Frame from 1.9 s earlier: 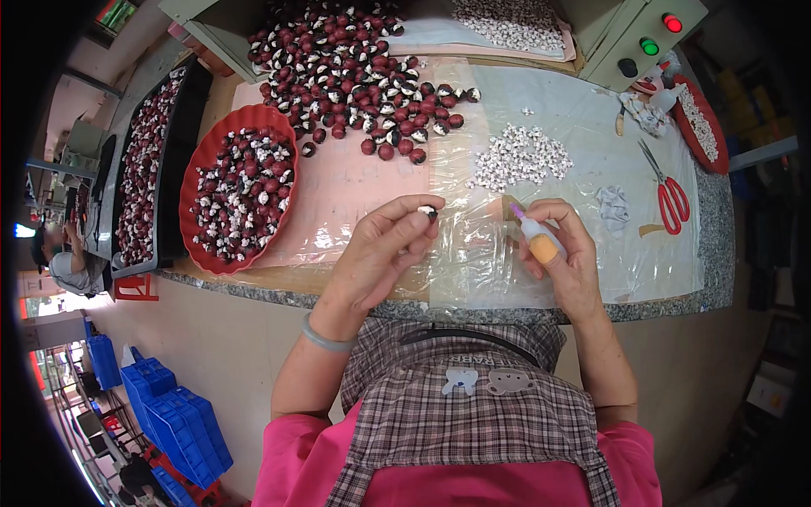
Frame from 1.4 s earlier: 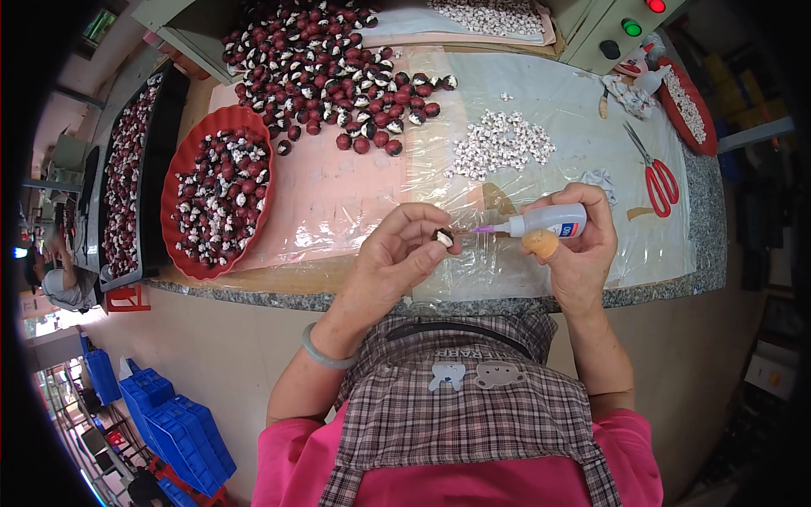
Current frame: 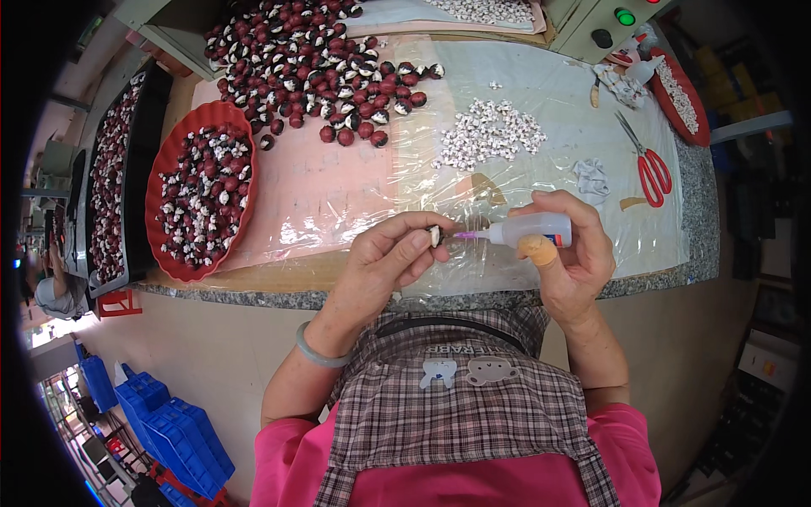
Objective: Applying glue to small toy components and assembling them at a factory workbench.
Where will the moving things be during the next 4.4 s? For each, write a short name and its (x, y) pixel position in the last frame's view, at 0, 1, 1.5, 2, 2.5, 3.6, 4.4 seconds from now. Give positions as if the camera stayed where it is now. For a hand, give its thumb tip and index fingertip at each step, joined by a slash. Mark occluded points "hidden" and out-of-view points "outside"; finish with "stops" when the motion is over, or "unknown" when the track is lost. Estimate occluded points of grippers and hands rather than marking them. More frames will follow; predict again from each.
glue bottle with purple nozzle: (530, 231) (522, 170) (531, 172) (507, 226) (499, 248) (515, 227) (531, 221)
red, black and white toy figure: (433, 236) (424, 231) (426, 230) (441, 235) (441, 242) (367, 179) (393, 230)
red, black and white toy figure: (379, 138) (379, 138) (379, 138) (379, 138) (379, 138) (395, 172) (429, 223)
left hand: (425, 231)/(446, 221) (423, 238)/(438, 214) (428, 238)/(442, 213) (441, 246)/(451, 222) (446, 253)/(454, 226) (389, 183)/(397, 166) (419, 224)/(437, 206)
right hand: (519, 238)/(539, 196) (514, 174)/(516, 156) (513, 181)/(513, 168) (471, 237)/(468, 228) (461, 248)/(462, 241) (486, 240)/(494, 208) (517, 226)/(529, 182)

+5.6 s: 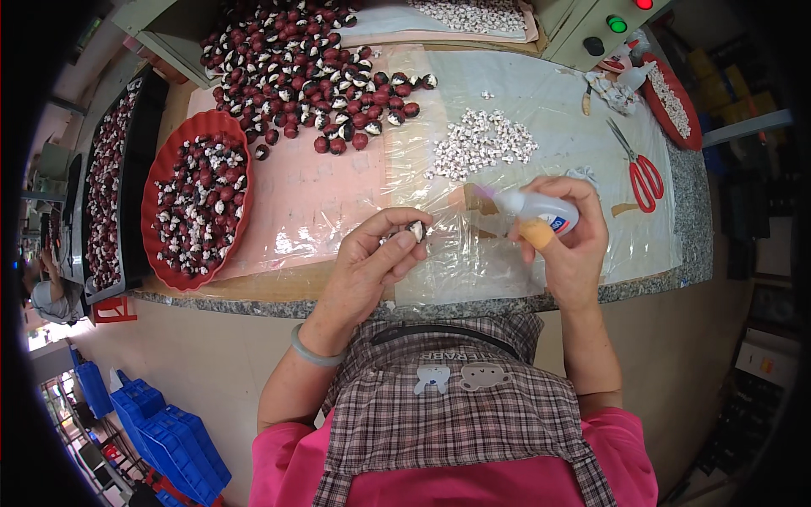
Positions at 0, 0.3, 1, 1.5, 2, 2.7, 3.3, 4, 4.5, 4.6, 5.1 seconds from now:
glue bottle with purple nozzle: (541, 210) (523, 188) (477, 190) (491, 218) (486, 236) (486, 233) (514, 234) (508, 227) (522, 224) (520, 227) (513, 236)
red, black and white toy figure: (385, 238) (382, 239) (384, 236) (393, 241) (406, 257) (406, 256) hidden hidden hidden hidden hidden
red, black and white toy figure: (337, 146) (337, 146) (337, 146) (337, 146) (337, 146) (337, 146) (334, 144) (378, 201) (413, 231) (415, 231) (420, 237)
tiny white toy part: hidden hidden hidden (441, 226) (433, 242) (433, 241) hidden hidden hidden hidden hidden
left hand: (410, 235)/(426, 218) (406, 235)/(421, 219) (408, 233)/(422, 217) (419, 239)/(430, 215) (430, 255)/(433, 229) (429, 253)/(432, 228) (320, 170)/(327, 150) (364, 203)/(377, 182) (401, 230)/(412, 207) (404, 231)/(415, 208) (409, 236)/(423, 217)
right hand: (524, 222)/(541, 181) (499, 194)/(505, 174) (468, 195)/(471, 178) (452, 232)/(453, 222) (445, 244)/(447, 238) (445, 244)/(445, 235) (475, 245)/(471, 227) (497, 239)/(495, 206) (504, 231)/(521, 190) (508, 235)/(523, 191) (507, 241)/(520, 189)

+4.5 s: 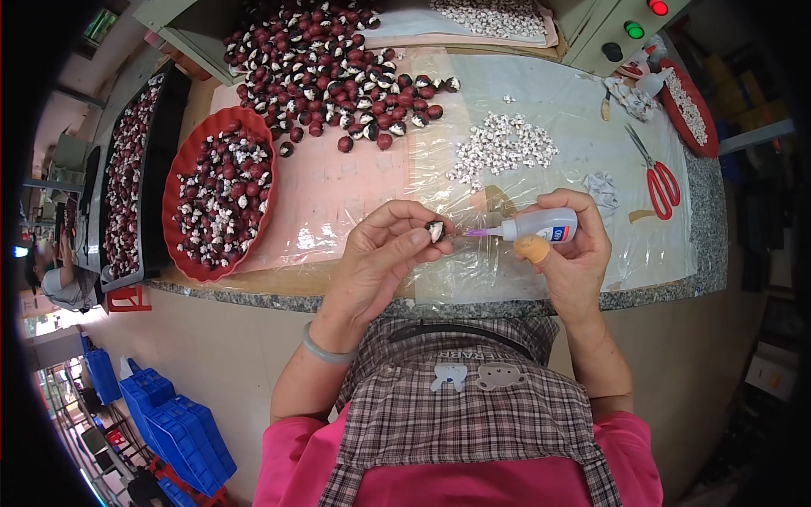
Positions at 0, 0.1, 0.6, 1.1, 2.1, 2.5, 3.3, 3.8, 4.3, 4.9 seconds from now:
glue bottle with purple nozzle: (541, 227) (539, 230) (532, 239) (528, 242) (492, 190) (505, 230) (500, 234) (516, 226) (525, 237) (541, 223)
red, black and white toy figure: (435, 231) (436, 231) (441, 237) (443, 239) (421, 236) (438, 241) (447, 248) (376, 204) hidden hidden
red, black and white toy figure: (345, 143) (345, 143) (345, 143) (345, 143) (345, 143) (345, 143) (345, 143) (345, 143) (346, 146) (435, 234)
left hand: (423, 229)/(435, 207) (426, 231)/(437, 208) (430, 236)/(445, 217) (433, 238)/(447, 219) (410, 239)/(421, 217) (433, 250)/(440, 224) (445, 259)/(452, 234) (382, 207)/(387, 185) (353, 155)/(349, 139) (429, 242)/(435, 217)
right hand: (524, 233)/(541, 194) (527, 237)/(542, 194) (526, 243)/(540, 193) (518, 247)/(534, 196) (484, 197)/(486, 178) (468, 242)/(467, 237) (463, 247)/(462, 245) (479, 236)/(473, 224) (496, 248)/(495, 224) (527, 231)/(540, 191)

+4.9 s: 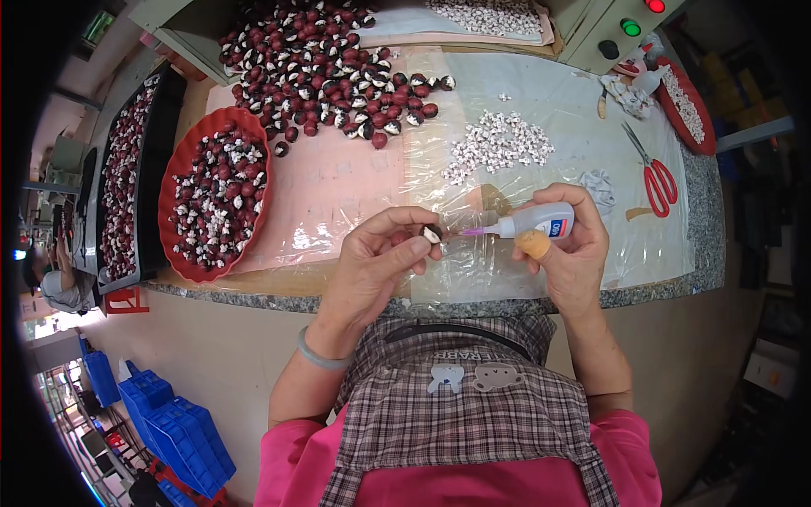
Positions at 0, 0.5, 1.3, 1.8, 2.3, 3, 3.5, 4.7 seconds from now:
glue bottle with purple nozzle: (537, 222) (533, 238) (542, 205) (481, 185) (501, 184) (496, 229) (492, 244) (534, 227)
red, black and white toy figure: (431, 233) (435, 237) (409, 227) (385, 232) (398, 234) (433, 245) (435, 249) (275, 200)
tiny white toy part: hidden hidden hidden hidden (463, 199) (451, 243) (444, 249) (289, 197)
left hand: (425, 241)/(432, 216) (426, 240)/(442, 218) (398, 231)/(412, 208) (379, 238)/(391, 210) (396, 238)/(411, 218) (430, 250)/(445, 229) (438, 262)/(445, 238) (285, 210)/(282, 189)
right hand: (523, 229)/(536, 189) (526, 246)/(539, 191) (533, 217)/(542, 183) (474, 195)/(471, 173) (471, 202)/(467, 198) (462, 242)/(460, 237) (456, 252)/(460, 246) (503, 231)/(496, 218)

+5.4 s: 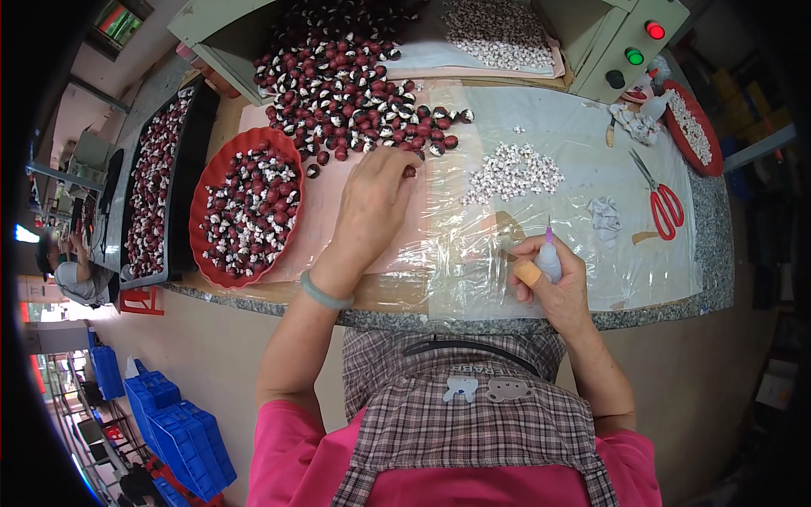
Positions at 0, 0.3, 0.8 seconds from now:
glue bottle with purple nozzle: (549, 260) (532, 258) (548, 258)
red, black and white toy figure: (409, 170) (440, 231) (453, 257)
left hand: (405, 182)/(414, 166) (432, 233)/(441, 214) (444, 258)/(454, 240)
right hand: (518, 265)/(518, 249) (524, 265)/(525, 238) (536, 264)/(553, 227)

